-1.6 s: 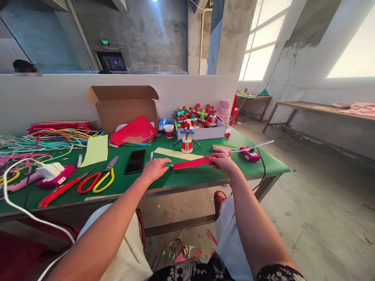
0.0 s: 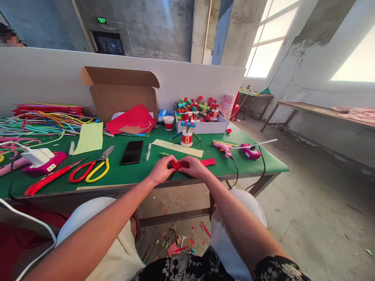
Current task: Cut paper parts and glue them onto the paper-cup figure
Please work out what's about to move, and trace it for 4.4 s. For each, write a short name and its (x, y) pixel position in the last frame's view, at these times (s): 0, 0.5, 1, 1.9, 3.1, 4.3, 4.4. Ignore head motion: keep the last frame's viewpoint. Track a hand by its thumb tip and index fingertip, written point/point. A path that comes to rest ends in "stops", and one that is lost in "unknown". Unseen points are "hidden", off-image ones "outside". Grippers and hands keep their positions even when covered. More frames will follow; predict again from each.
red paper strip: (200, 163) (201, 164) (200, 163) (201, 163) (189, 166) (201, 162) (200, 162)
left hand: (177, 169)/(177, 166) (170, 164)/(173, 162) (174, 168)/(177, 166) (166, 166)/(174, 164) (165, 165)/(177, 166) (148, 151)/(155, 151) (148, 151)/(153, 153)
right hand: (177, 170)/(176, 166) (175, 164)/(176, 166) (175, 165)/(175, 164) (175, 167)/(175, 165) (200, 156)/(199, 157) (176, 167)/(172, 164) (176, 167)/(172, 163)

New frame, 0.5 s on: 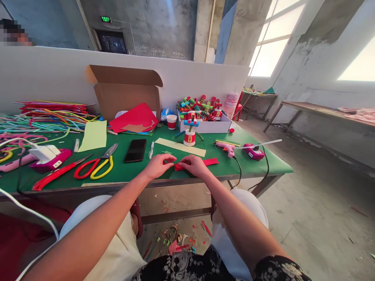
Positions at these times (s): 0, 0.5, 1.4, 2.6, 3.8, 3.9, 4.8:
red paper strip: (204, 163) (203, 162) (204, 162) (192, 165) (204, 162) (204, 162) (207, 161)
white pen: (151, 150) (151, 150) (151, 150) (151, 150) (152, 153) (152, 154) (164, 150)
left hand: (173, 163)/(176, 161) (177, 166)/(180, 164) (169, 165)/(177, 162) (168, 164)/(179, 165) (151, 149)/(158, 150) (151, 150)/(156, 152) (171, 149)/(169, 152)
right hand: (178, 163)/(179, 165) (178, 164)/(178, 163) (178, 165)/(178, 164) (203, 155)/(202, 156) (179, 165)/(175, 163) stops

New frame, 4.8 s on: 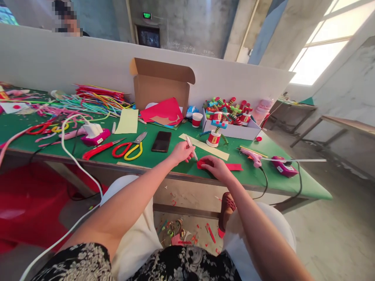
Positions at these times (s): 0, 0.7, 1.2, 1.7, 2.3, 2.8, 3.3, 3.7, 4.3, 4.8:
red bottle cap: (200, 165) (200, 164) (200, 164) (200, 164) (200, 164) hidden hidden hidden (201, 162) (206, 161)
white pen: (192, 148) (193, 148) (191, 151) (189, 148) (196, 154) (202, 162) (202, 165) (209, 153) (210, 139) (216, 153)
left hand: (196, 147)/(193, 150) (196, 148)/(195, 151) (195, 151)/(194, 154) (192, 147)/(192, 151) (202, 153)/(205, 154) (202, 161)/(205, 159) (201, 164)/(207, 163) (203, 169)/(210, 149) (198, 170)/(209, 165) (199, 163)/(207, 164)
right hand: (201, 165)/(199, 161) (201, 165)/(199, 161) (201, 165)/(199, 162) (201, 165)/(199, 161) (202, 165)/(202, 158) (204, 166)/(201, 154) (204, 161)/(196, 159) (209, 150)/(208, 148) (205, 143)/(205, 150) (205, 164)/(206, 156)

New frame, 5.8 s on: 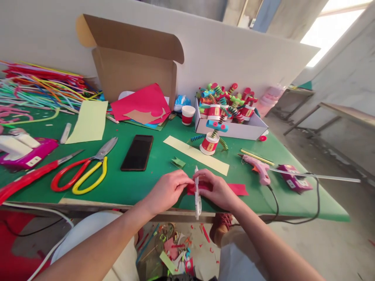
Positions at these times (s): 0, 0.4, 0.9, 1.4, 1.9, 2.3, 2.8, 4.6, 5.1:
white pen: (197, 193) (197, 193) (195, 193) (197, 193) (196, 193) (200, 192) (220, 160) (199, 163) (203, 163)
left hand: (186, 183)/(197, 185) (183, 183)/(197, 185) (182, 183)/(195, 187) (186, 212)/(193, 200) (179, 202)/(194, 187) (177, 205)/(193, 190) (176, 200)/(191, 190) (178, 201)/(194, 189) (174, 203)/(193, 189)
right hand: (195, 191)/(194, 179) (195, 192)/(195, 179) (194, 192)/(194, 180) (195, 190)/(193, 179) (194, 190)/(193, 180) (196, 187)/(198, 175) (212, 161)/(210, 166) (194, 168)/(194, 174) (197, 168)/(198, 175)

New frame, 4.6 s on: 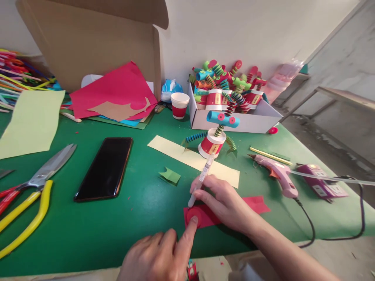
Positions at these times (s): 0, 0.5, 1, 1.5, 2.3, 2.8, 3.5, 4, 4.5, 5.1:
white pen: (201, 180) (207, 179) (214, 185) (217, 192) (226, 203) (229, 220) (230, 228) outside outside (187, 275)
left hand: (173, 242)/(195, 219) (166, 246)/(195, 218) (167, 243)/(191, 217) (166, 239)/(188, 213) (165, 235)/(186, 207) (166, 236)/(186, 207) (167, 236)/(184, 206) (162, 236)/(186, 207) (163, 239)/(188, 210) (164, 241)/(190, 210)
right hand: (194, 189)/(195, 198) (199, 188)/(201, 198) (204, 197)/(203, 204) (204, 202)/(205, 207) (211, 210)/(208, 217) (213, 220)/(210, 231) (213, 229)/(210, 238) outside/(197, 279) (181, 267)/(185, 262) (183, 253)/(183, 253)

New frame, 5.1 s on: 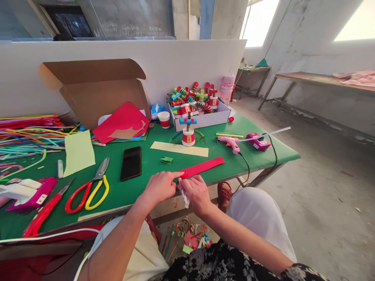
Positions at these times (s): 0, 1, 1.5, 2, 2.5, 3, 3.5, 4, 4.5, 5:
red paper strip: (202, 167) (202, 167) (202, 167) (202, 167) (202, 167) (202, 167) (202, 167) (202, 167) (194, 173) (203, 178)
red bottle cap: (184, 174) (184, 174) (183, 174) (184, 174) (182, 175) (169, 172) (157, 169) (155, 170) (153, 171) hidden
white pen: (183, 194) (189, 193) (194, 191) (211, 157) (200, 162) (203, 157) (211, 138) (210, 144) (217, 152) (217, 152)
left hand: (170, 184)/(182, 172) (169, 183)/(181, 172) (169, 183)/(182, 173) (170, 183)/(181, 173) (184, 175)/(185, 174) (151, 164)/(152, 160) (155, 169)/(157, 167) (164, 169)/(167, 169) (176, 174)/(179, 176) (172, 163)/(174, 164)
right hand: (179, 183)/(181, 188) (183, 184)/(186, 190) (187, 183)/(190, 188) (201, 155)/(199, 154) (201, 157)/(192, 151) (206, 151)/(198, 147) (214, 144)/(207, 139) (216, 145)/(214, 140) (193, 173)/(193, 165) (190, 163)/(194, 166)

